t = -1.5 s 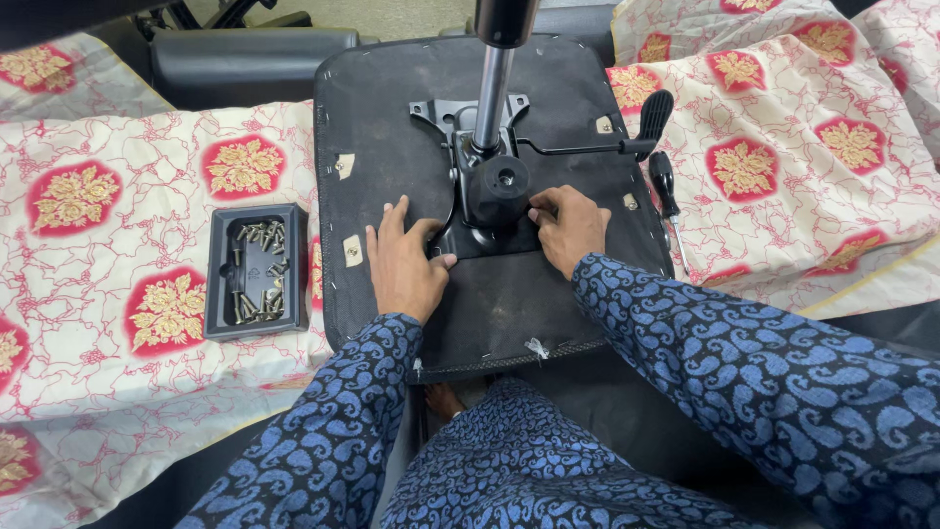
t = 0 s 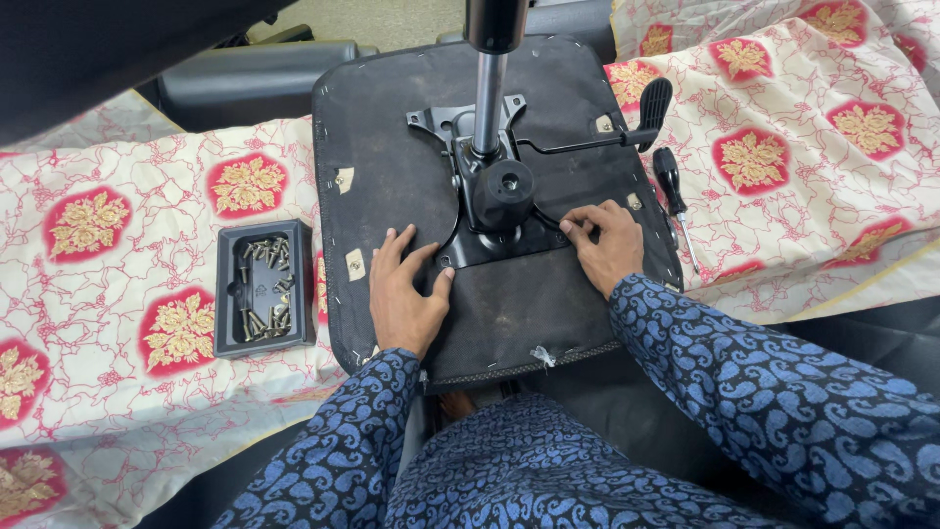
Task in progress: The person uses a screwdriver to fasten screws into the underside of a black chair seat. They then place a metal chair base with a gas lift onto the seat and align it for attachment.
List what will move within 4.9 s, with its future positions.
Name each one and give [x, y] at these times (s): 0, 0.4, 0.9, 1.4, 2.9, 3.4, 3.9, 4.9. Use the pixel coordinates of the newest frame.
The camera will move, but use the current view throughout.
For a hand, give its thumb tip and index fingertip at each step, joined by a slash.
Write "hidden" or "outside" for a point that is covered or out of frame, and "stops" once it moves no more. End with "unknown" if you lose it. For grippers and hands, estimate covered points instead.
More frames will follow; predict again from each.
black metal chair base with gas lift and mounting plate: [488, 169] [490, 169] [491, 169] [492, 168] [488, 164] [491, 166] [488, 162] [466, 164]
left hand: [447, 271]/[436, 248] [449, 271]/[438, 246] [448, 269]/[439, 245] [449, 270]/[439, 245] [448, 271]/[445, 261] [448, 268]/[445, 259] [448, 269]/[443, 259] [276, 302]/[260, 291]
right hand: [563, 225]/[567, 222] [566, 227]/[569, 228] [568, 226]/[571, 228] [568, 227]/[572, 229] [562, 242]/[565, 238] [559, 243]/[565, 240] [560, 238]/[566, 235] [341, 274]/[346, 266]

